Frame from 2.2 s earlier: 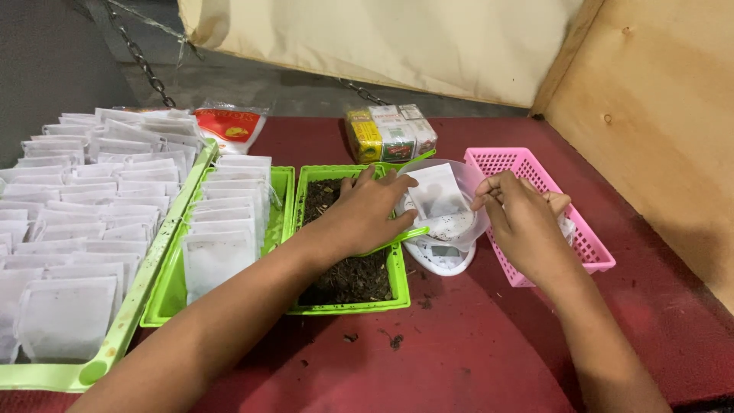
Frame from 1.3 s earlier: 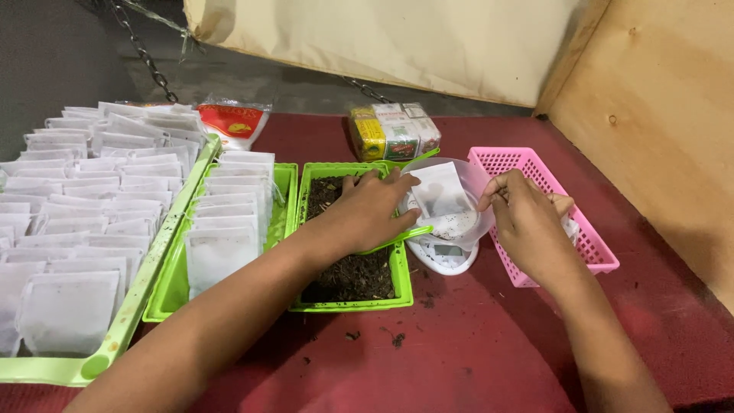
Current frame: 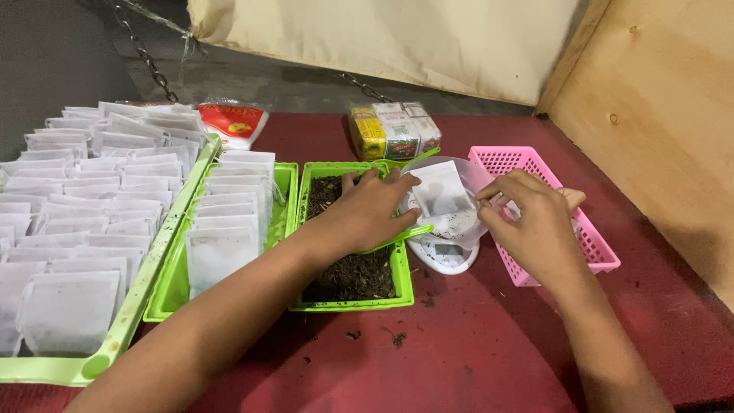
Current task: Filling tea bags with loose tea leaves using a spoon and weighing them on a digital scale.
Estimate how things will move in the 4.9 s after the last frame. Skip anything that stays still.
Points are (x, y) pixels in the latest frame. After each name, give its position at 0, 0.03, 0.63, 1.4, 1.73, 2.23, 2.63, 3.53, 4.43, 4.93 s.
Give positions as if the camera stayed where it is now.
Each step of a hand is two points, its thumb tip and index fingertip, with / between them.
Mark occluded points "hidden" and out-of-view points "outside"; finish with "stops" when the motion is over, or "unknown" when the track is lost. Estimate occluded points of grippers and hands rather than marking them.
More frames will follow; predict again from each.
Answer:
white tea bag: (440, 190) (440, 190) (440, 190) (439, 192) (439, 195) (449, 190) (434, 182) (212, 264) (215, 271) (230, 268)
left hand: (417, 211)/(417, 186) (417, 211)/(417, 186) (416, 212)/(421, 193) (421, 213)/(416, 195) (422, 208)/(418, 194) (420, 194)/(405, 180) (426, 180)/(432, 172) (186, 264)/(174, 268) (179, 256)/(203, 240) (201, 261)/(206, 243)
right hand: (481, 207)/(480, 201) (480, 208)/(480, 202) (472, 217)/(483, 214) (469, 207)/(460, 205) (453, 221)/(456, 212) (473, 203)/(468, 198) (445, 207)/(469, 174) (232, 261)/(222, 253) (244, 292)/(248, 277) (241, 281)/(232, 263)

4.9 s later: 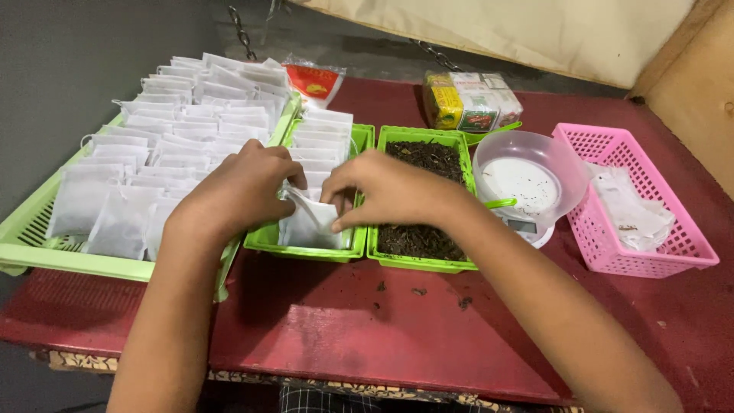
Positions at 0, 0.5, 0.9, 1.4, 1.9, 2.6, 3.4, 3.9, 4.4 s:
white tea bag: (309, 219) (315, 217) (303, 224) (298, 230) (304, 230) (300, 225) (302, 219) stops
left hand: (289, 207)/(293, 192) (289, 191)/(288, 179) (282, 187)/(288, 177) (279, 183)/(297, 180) (297, 194)/(291, 185) (304, 163)/(309, 180) (436, 168)/(438, 142) (622, 175)/(614, 162) (618, 158)/(613, 150)
right hand: (332, 227)/(323, 211) (362, 211)/(331, 190) (300, 260)/(317, 224) (321, 224)/(311, 230) (333, 219)/(310, 226) (305, 226)/(314, 182) (705, 159)/(697, 157) (640, 213)/(629, 195) (654, 172)/(651, 171)

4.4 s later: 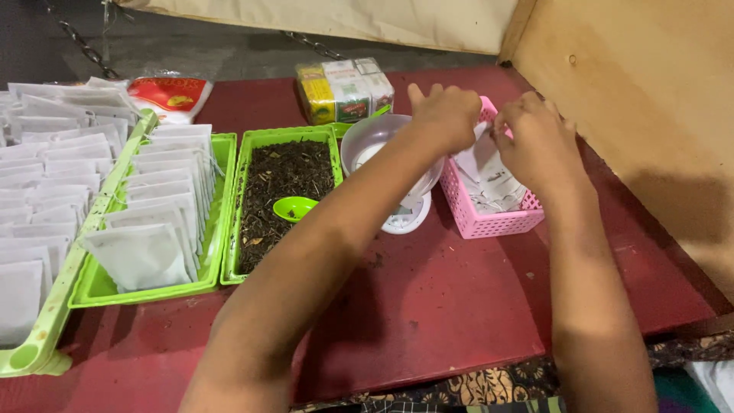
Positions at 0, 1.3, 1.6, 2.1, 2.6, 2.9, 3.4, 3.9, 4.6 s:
white tea bag: (483, 149) (445, 91) (367, 136) (285, 182) (278, 200) (229, 186) (250, 197) (260, 205) (291, 207)
left hand: (472, 129)/(469, 120) (414, 95)/(405, 93) (336, 141)/(329, 141) (267, 206)/(258, 202) (266, 205)/(269, 197) (245, 194)/(268, 169) (260, 215)/(287, 188) (285, 230)/(269, 147) (264, 215)/(277, 149)
right hand: (501, 137)/(499, 136) (480, 89)/(498, 64) (406, 140)/(408, 102) (341, 217)/(277, 214) (324, 213)/(313, 210) (345, 217)/(313, 205) (313, 222)/(309, 219) (303, 231)/(280, 220) (318, 222)/(305, 214)

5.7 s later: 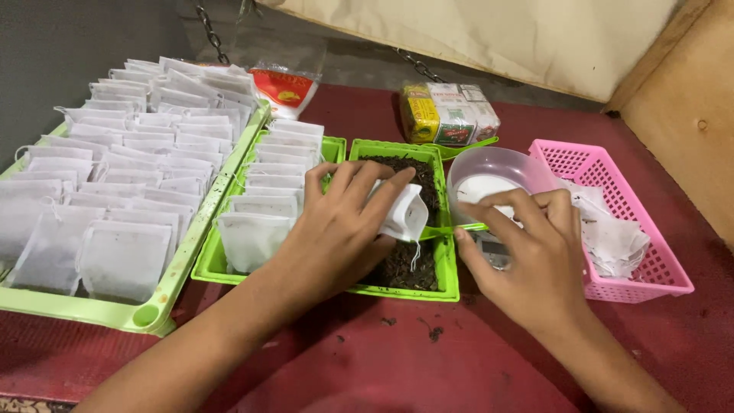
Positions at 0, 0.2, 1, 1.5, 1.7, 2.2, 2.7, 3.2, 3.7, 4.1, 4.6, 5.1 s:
white tea bag: (400, 211) (394, 199) (383, 188) (381, 181) (368, 166) (368, 166) (368, 168) (377, 179) (378, 194) stops
green plastic spoon: (442, 232) (437, 232) (423, 162) (413, 199) (401, 209) (416, 242) (400, 239) (417, 231) (420, 236) (415, 237) (427, 217) (433, 191)
left hand: (387, 232)/(408, 173) (384, 218)/(399, 155) (368, 206)/(385, 143) (369, 207)/(381, 133) (356, 200)/(363, 119) (353, 204)/(364, 119) (355, 204)/(364, 122) (355, 205)/(382, 134) (369, 215)/(388, 150) (375, 220)/(375, 153) stops
right hand: (459, 227)/(461, 207) (448, 241)/(451, 224) (461, 195)/(436, 172) (459, 216)/(425, 197) (437, 219)/(419, 199) (454, 230)/(430, 231) (435, 229)/(420, 226) (446, 227)/(435, 219) (445, 230)/(424, 224) (442, 238)/(423, 224) (447, 228)/(440, 215) (462, 206)/(449, 185)

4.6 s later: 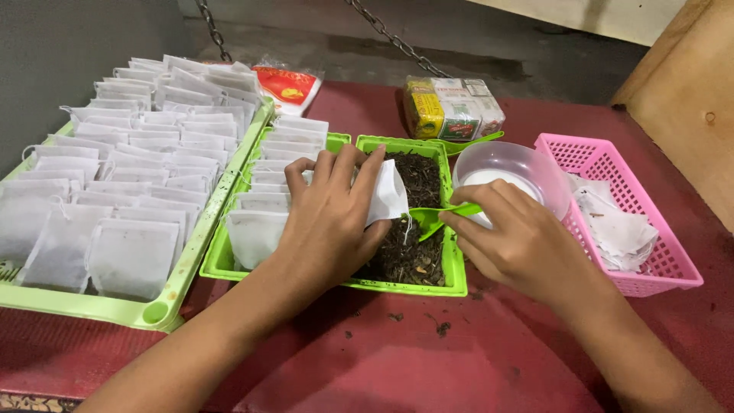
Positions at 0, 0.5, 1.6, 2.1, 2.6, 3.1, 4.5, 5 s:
white tea bag: (385, 192) (387, 194) (389, 194) (385, 195) (389, 206) (388, 207) (399, 222) (382, 196)
green plastic spoon: (438, 216) (443, 189) (440, 217) (449, 201) (465, 188) (457, 194) (439, 221) (461, 183)
left hand: (382, 219)/(381, 150) (385, 219)/(384, 150) (383, 218)/(385, 153) (374, 222)/(390, 146) (382, 233)/(395, 161) (386, 241)/(392, 161) (407, 249)/(421, 172) (393, 204)/(409, 170)
right hand: (454, 226)/(447, 213) (470, 204)/(456, 183) (450, 214)/(442, 197) (481, 185)/(472, 177) (495, 172)/(484, 169) (492, 175)/(481, 171) (464, 251)/(474, 236) (483, 197)/(491, 212)

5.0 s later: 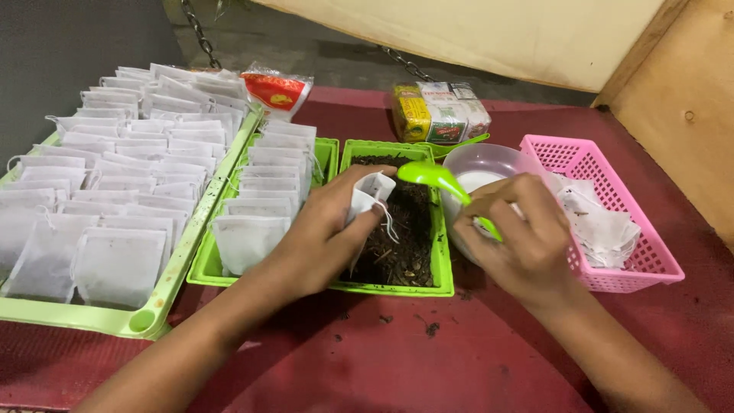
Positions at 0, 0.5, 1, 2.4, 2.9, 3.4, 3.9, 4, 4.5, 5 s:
white tea bag: (368, 198) (365, 211) (413, 213) (422, 195) (419, 201) (416, 201) (418, 199) (418, 200) (420, 194) (468, 240)
green plastic spoon: (445, 184) (420, 209) hidden (466, 231) (466, 231) (466, 231) (466, 231) (466, 231) hidden hidden
left hand: (379, 206)/(395, 173) (368, 196)/(410, 202) (405, 219)/(415, 167) (409, 234)/(417, 219) (406, 218)/(404, 221) (409, 218)/(404, 221) (418, 239)/(404, 229) (420, 242)/(405, 232) (412, 236)/(412, 206) (463, 239)/(467, 232)
right hand: (468, 197)/(476, 212) (435, 217)/(442, 204) (421, 234)/(423, 210) (430, 223)/(427, 216) (426, 228)/(423, 221) (427, 229)/(430, 229) (433, 223)/(428, 222) (434, 222)/(427, 222) (440, 211)/(439, 226) (500, 225)/(481, 224)

